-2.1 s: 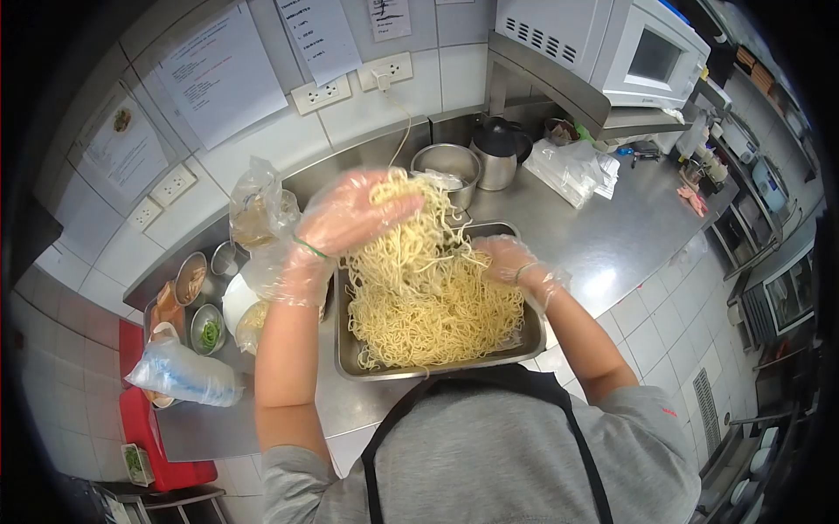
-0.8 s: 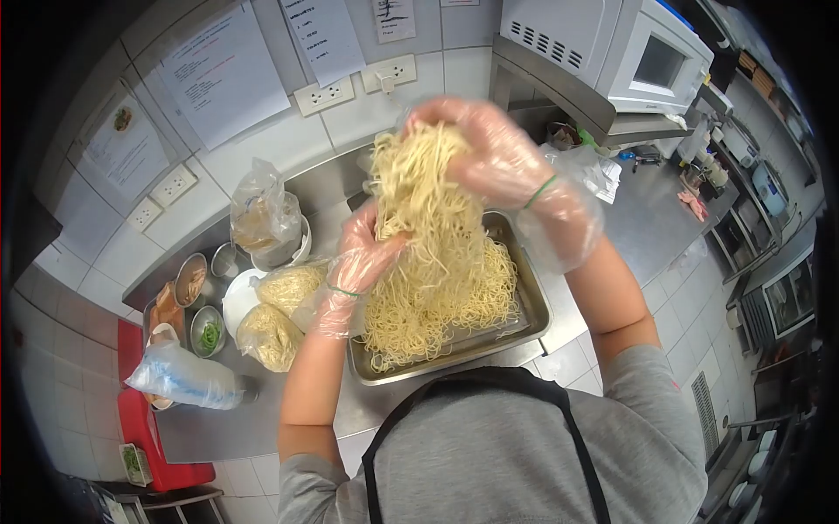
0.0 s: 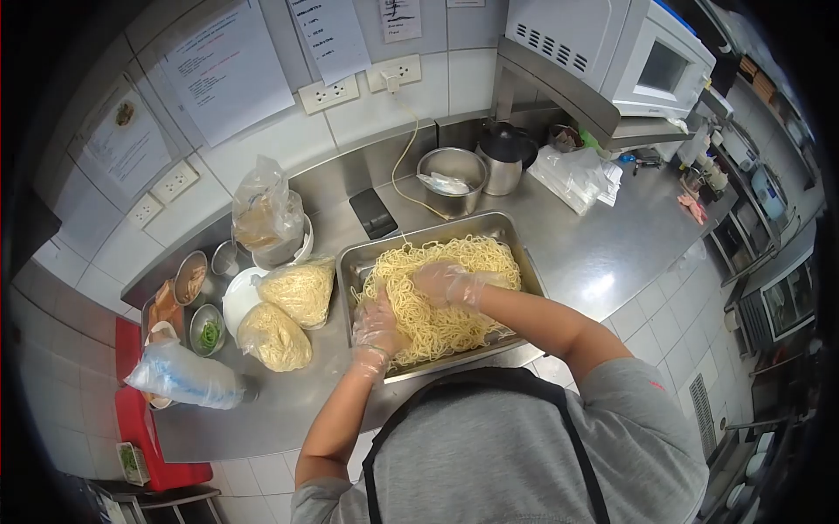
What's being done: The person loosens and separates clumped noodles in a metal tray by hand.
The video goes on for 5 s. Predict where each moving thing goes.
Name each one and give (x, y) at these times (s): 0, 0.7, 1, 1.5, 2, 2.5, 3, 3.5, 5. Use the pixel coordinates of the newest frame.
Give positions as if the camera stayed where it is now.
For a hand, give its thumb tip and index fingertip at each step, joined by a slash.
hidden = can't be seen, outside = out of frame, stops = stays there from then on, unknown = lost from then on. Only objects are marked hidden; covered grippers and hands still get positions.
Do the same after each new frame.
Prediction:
loose yellow noodles: (433, 301) (434, 242) (434, 232) (438, 280) (443, 308) (438, 296) (441, 302) (439, 296) (449, 299)
left hand: (404, 339)/(377, 285) (381, 181)/(370, 142) (388, 137)/(390, 111) (396, 211)/(410, 170) (443, 271)/(446, 248) (428, 292)/(431, 290) (423, 277)/(424, 283) (444, 303)/(440, 299) (382, 255)/(369, 252)
right hand: (434, 295)/(422, 283) (468, 194)/(459, 165) (468, 188)/(461, 162) (474, 239)/(455, 213) (467, 260)/(450, 250) (453, 295)/(454, 273) (460, 279)/(452, 270) (443, 292)/(449, 295) (538, 161)/(521, 146)

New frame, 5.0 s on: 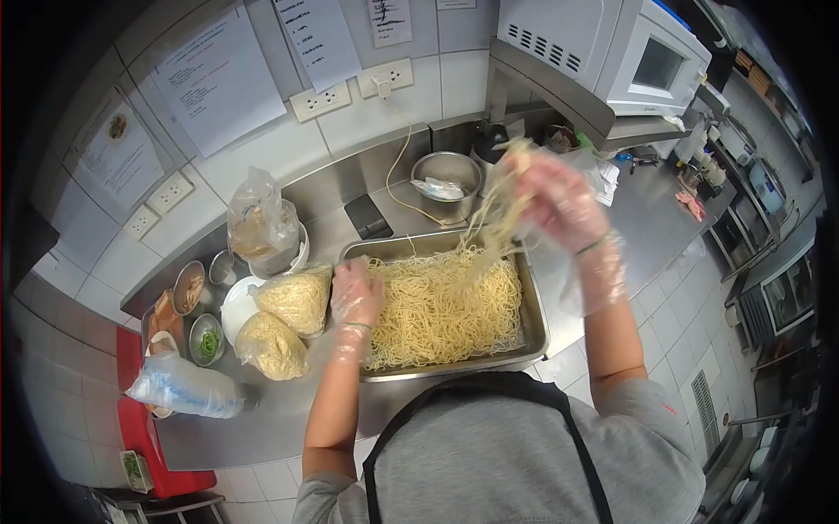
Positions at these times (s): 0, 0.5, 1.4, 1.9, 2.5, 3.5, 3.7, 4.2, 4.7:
left hand: (377, 264)/(364, 260) (448, 272)/(449, 268) (382, 281)/(374, 279) (453, 271)/(457, 265) (439, 276)/(438, 275) (412, 260)/(418, 260) (363, 254)/(368, 255) (419, 307)/(422, 278) (410, 258)/(430, 225)
right hand: (529, 168)/(512, 153) (440, 263)/(440, 254) (566, 170)/(567, 156) (450, 234)/(448, 226) (441, 272)/(430, 241) (449, 256)/(458, 244) (510, 207)/(521, 201) (440, 306)/(431, 282) (455, 261)/(439, 233)

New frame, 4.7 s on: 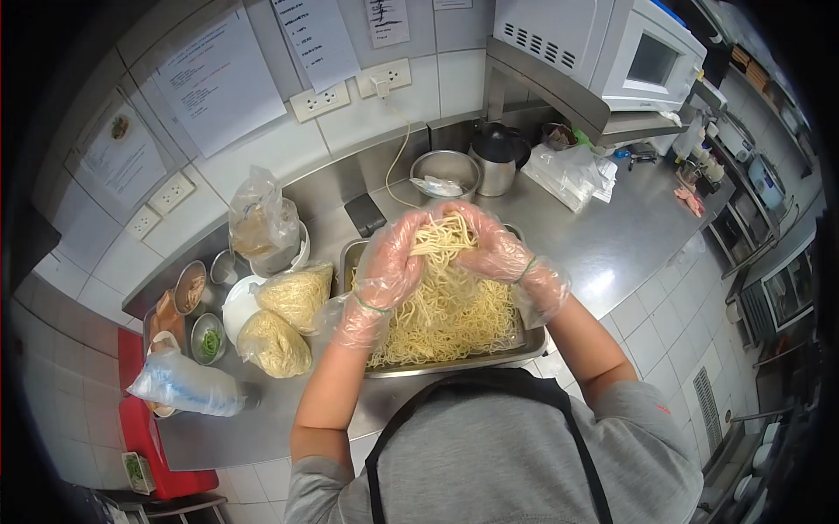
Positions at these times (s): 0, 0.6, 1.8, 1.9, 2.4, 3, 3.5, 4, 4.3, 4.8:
left hand: (409, 252)/(429, 219) (425, 247)/(416, 218) (410, 245)/(397, 250) (422, 246)/(412, 235) (391, 273)/(396, 256) (420, 305)/(414, 252) (395, 272)/(402, 251) (397, 267)/(397, 260) (377, 303)/(376, 281) (404, 314)/(419, 287)
right hand: (453, 254)/(438, 228) (433, 254)/(425, 236) (456, 248)/(435, 213) (428, 272)/(412, 228) (497, 177)/(496, 172) (453, 259)/(446, 244) (449, 243)/(440, 230) (442, 247)/(440, 232) (468, 257)/(463, 239) (468, 281)/(455, 262)

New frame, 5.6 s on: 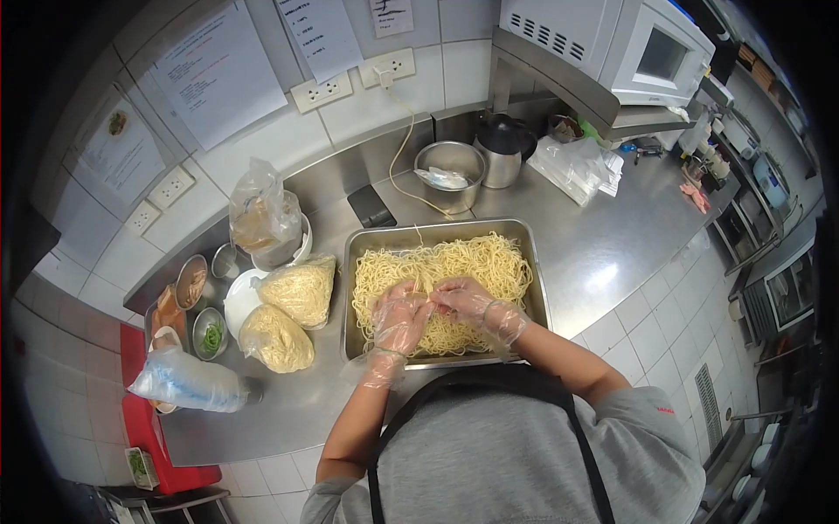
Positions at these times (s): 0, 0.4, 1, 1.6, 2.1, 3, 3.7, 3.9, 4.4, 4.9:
loose yellow noodles: (442, 288) (441, 289) (446, 292) (451, 296) (445, 302) (449, 302) (441, 305) stops
left hand: (431, 308)/(428, 302) (428, 305)/(426, 298) (378, 293)/(377, 292) (447, 269)/(451, 270) (437, 267)/(440, 268) (440, 271)/(438, 261) (389, 251)/(388, 244) (381, 236)/(381, 228) (412, 273)/(415, 261) (403, 271)/(405, 268)
right hand: (432, 295)/(433, 301) (440, 295)/(439, 297) (535, 202)/(530, 199) (486, 220)/(482, 228) (440, 277)/(440, 269) (448, 266)/(451, 267) (444, 257)/(444, 245) (421, 279)/(413, 275) (442, 291)/(431, 276) (461, 252)/(459, 244)

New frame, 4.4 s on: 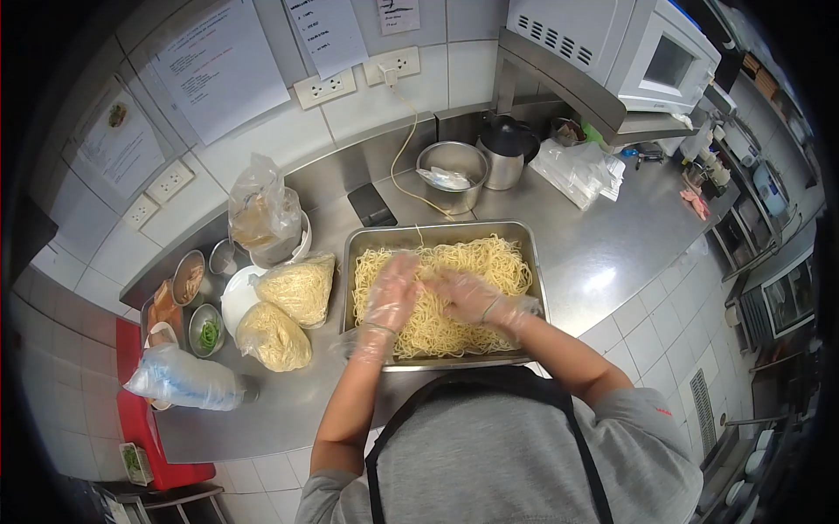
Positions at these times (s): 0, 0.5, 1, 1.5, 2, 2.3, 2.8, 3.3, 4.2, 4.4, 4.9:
left hand: (412, 274)/(416, 261) (404, 272)/(406, 269) (427, 280)/(422, 272) (430, 283)/(428, 276) (432, 286)/(427, 272) (429, 282)/(424, 276) (424, 276)/(422, 273) (423, 275)/(421, 271) (418, 304)/(419, 294) (415, 295)/(419, 293) (395, 315)/(380, 274)
right hand: (443, 292)/(432, 277) (463, 254)/(462, 246) (426, 282)/(432, 276) (435, 276)/(442, 280) (433, 277)/(443, 285) (436, 278)/(439, 281) (430, 279)/(438, 285) (429, 273)/(429, 274) (443, 295)/(433, 290) (458, 274)/(455, 276) (491, 288)/(478, 253)

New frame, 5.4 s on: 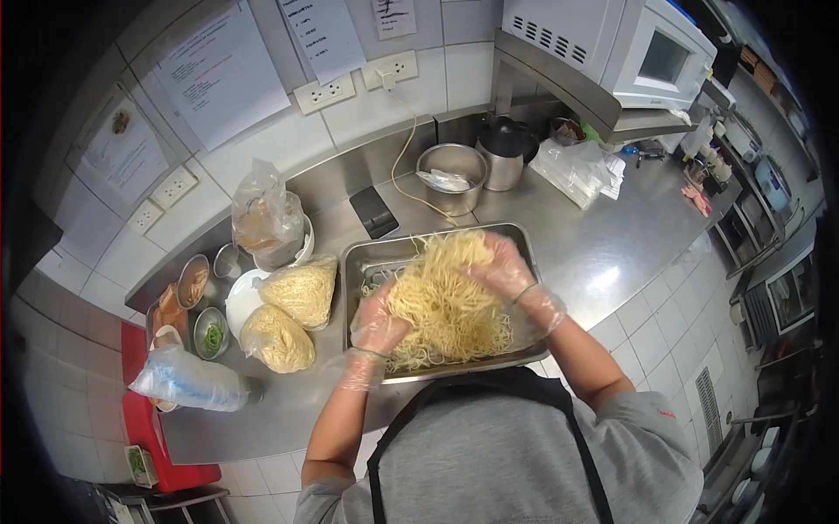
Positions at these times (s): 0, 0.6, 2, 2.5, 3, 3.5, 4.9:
loose yellow noodles: (443, 299) (438, 296) (443, 305) (441, 297) (432, 297) (438, 291) (482, 282)
left hand: (418, 313)/(407, 282) (402, 310)/(391, 267) (421, 281)/(418, 253) (418, 305)/(408, 271) (400, 292)/(398, 262) (432, 331)/(437, 306) (470, 324)/(469, 317)
right hand: (458, 271)/(455, 243) (467, 332)/(431, 315) (465, 278)/(441, 247) (468, 318)/(460, 315) (459, 300)/(452, 295) (470, 319)/(463, 319) (492, 326)/(487, 321)

